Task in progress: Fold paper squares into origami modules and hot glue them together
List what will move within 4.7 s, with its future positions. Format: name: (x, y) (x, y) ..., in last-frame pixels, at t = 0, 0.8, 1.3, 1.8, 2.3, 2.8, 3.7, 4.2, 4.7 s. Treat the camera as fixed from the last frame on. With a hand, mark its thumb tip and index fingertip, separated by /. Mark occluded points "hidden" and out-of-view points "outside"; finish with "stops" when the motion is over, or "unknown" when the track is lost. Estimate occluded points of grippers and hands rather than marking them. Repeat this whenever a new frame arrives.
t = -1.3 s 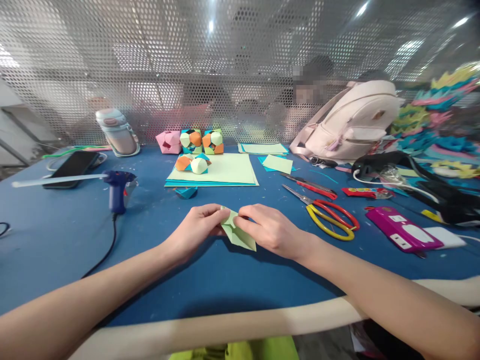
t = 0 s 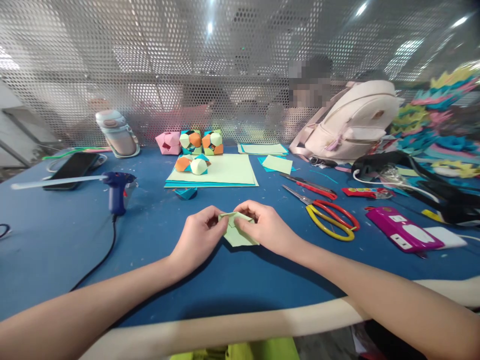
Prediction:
light green origami paper: (237, 230) (238, 230) (238, 230) (239, 226) (239, 230) (240, 235) (240, 229) (238, 218) (232, 218)
left hand: (228, 218)/(227, 226) (230, 217)/(230, 225) (231, 218)/(233, 222) (228, 213)/(235, 220) (229, 215)/(234, 216) (233, 225)/(234, 230) (234, 229)/(227, 232) (234, 222)/(226, 218) (238, 225)/(233, 216)
right hand: (235, 220)/(232, 218) (237, 218)/(231, 221) (238, 218)/(233, 223) (241, 216)/(236, 220) (240, 219)/(235, 221) (243, 223)/(235, 222) (241, 225)/(230, 213) (243, 219)/(238, 194) (240, 221)/(233, 202)

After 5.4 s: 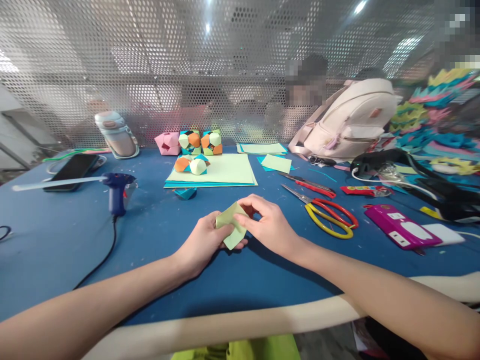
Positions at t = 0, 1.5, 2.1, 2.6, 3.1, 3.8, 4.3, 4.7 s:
left hand: (240, 225)/(236, 223) (233, 230)/(232, 227) (235, 230)/(236, 226) (233, 222)/(239, 219) (230, 218)/(236, 225) (227, 217)/(233, 221) (228, 214)/(230, 219) (229, 217)/(226, 224)
right hand: (238, 215)/(236, 214) (236, 219)/(232, 220) (238, 218)/(233, 222) (240, 215)/(237, 220) (239, 217)/(237, 222) (238, 218)/(234, 222) (240, 218)/(244, 227) (237, 221)/(236, 219)

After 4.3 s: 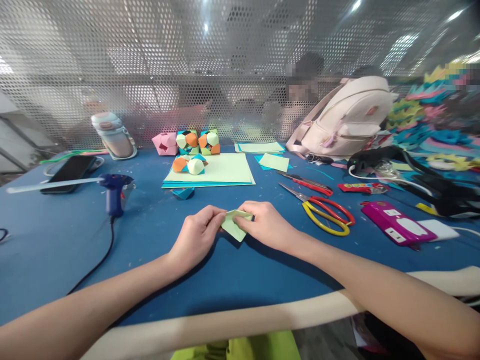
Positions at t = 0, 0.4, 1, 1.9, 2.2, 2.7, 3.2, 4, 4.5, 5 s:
light green origami paper: (234, 226) (233, 221) (233, 223) (232, 230) (231, 236) (231, 231) (227, 230) (228, 223) (227, 230) (231, 237)
left hand: (225, 213)/(228, 219) (226, 216)/(223, 223) (231, 217)/(234, 217) (229, 216)/(233, 219) (227, 217)/(231, 224) (227, 216)/(231, 217) (227, 224)/(225, 229) (230, 218)/(238, 221) (231, 217)/(236, 225) (235, 222)/(233, 234)
right hand: (238, 217)/(241, 226) (235, 220)/(234, 218) (238, 212)/(236, 221) (234, 218)/(233, 226) (233, 221)/(231, 228) (234, 219)/(238, 228) (232, 222)/(238, 233) (236, 217)/(235, 225) (232, 220)/(238, 229) (233, 217)/(233, 223)

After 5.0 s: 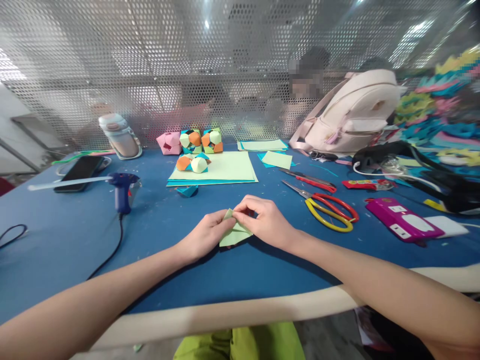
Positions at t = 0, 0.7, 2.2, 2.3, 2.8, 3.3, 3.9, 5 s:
light green origami paper: (234, 232) (230, 225) (229, 219) (228, 220) (234, 208) (237, 201) (229, 198) (233, 219)
blue origami module: (187, 191) (187, 191) (187, 191) (187, 191) (194, 185) (202, 179) (236, 211) (226, 209)
left hand: (238, 218)/(236, 230) (238, 221)/(237, 225) (226, 221)/(229, 224) (226, 221)/(229, 223) (199, 185)/(199, 185) (201, 193)/(204, 195) (231, 231)/(238, 220) (226, 210)/(227, 201)
right hand: (236, 213)/(236, 219) (240, 221)/(249, 227) (236, 220)/(246, 228) (236, 221)/(246, 228) (239, 205)/(242, 213) (241, 199)/(247, 201) (232, 205)/(242, 207) (237, 208)/(244, 218)

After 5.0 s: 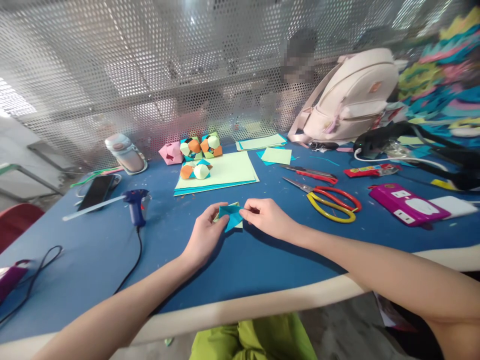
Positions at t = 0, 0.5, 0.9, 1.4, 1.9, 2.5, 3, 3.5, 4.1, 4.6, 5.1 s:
light green origami paper: (238, 223) (238, 225) (238, 228) (234, 219) (228, 217) (233, 235) (240, 236) (242, 236) (239, 239) (238, 238) (232, 239)
blue origami module: (230, 215) (229, 218) (229, 221) (235, 230) (235, 225) (234, 223) (234, 225) (236, 227) (236, 231) (233, 229) (229, 227)
left hand: (230, 216)/(230, 206) (230, 216)/(229, 214) (230, 218)/(227, 220) (234, 222)/(229, 226) (235, 221)/(226, 224) (233, 219)/(223, 223) (236, 219)/(237, 222) (236, 221)/(238, 223) (231, 227)/(237, 224) (231, 225)/(238, 221) (225, 223)/(232, 221)
right hand: (241, 212)/(249, 220) (240, 216)/(248, 227) (237, 218)/(240, 218) (240, 218)/(239, 221) (244, 211)/(246, 216) (240, 219)/(244, 222) (241, 219)/(247, 222) (241, 225)/(245, 227) (240, 227)/(240, 228) (241, 225)/(244, 228) (238, 218)/(247, 230)

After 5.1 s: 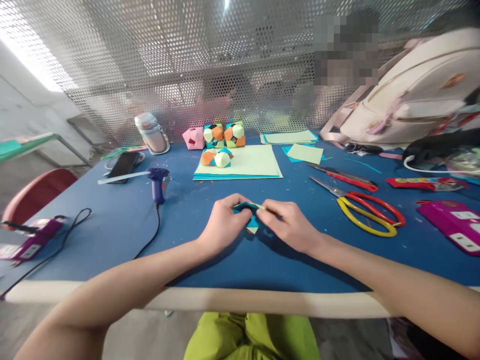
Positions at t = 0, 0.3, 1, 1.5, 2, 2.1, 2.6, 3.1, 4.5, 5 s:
light green origami paper: (252, 229) (247, 234) (205, 302) (201, 312) (173, 225) (169, 213) (207, 194) (213, 199) (215, 203) (227, 214)
blue origami module: (251, 216) (247, 219) (206, 324) (203, 334) (169, 214) (164, 199) (204, 196) (210, 207) (216, 215) (225, 229)
blue hot glue gun: (158, 181) (158, 181) (158, 175) (160, 173) (220, 176) (230, 178) (256, 187) (256, 204) (251, 197) (246, 204)
left hand: (246, 212)/(254, 211) (237, 217)/(249, 216) (209, 291)/(212, 302) (208, 304)/(209, 309) unknown
right hand: (261, 209)/(269, 223) (237, 183)/(238, 188) (146, 188)/(163, 182) (153, 182)/(166, 176) (209, 193)/(211, 196) (220, 195)/(220, 197) (247, 200)/(245, 206) (241, 218)/(241, 218) (231, 206)/(236, 204) (233, 215)/(239, 208)

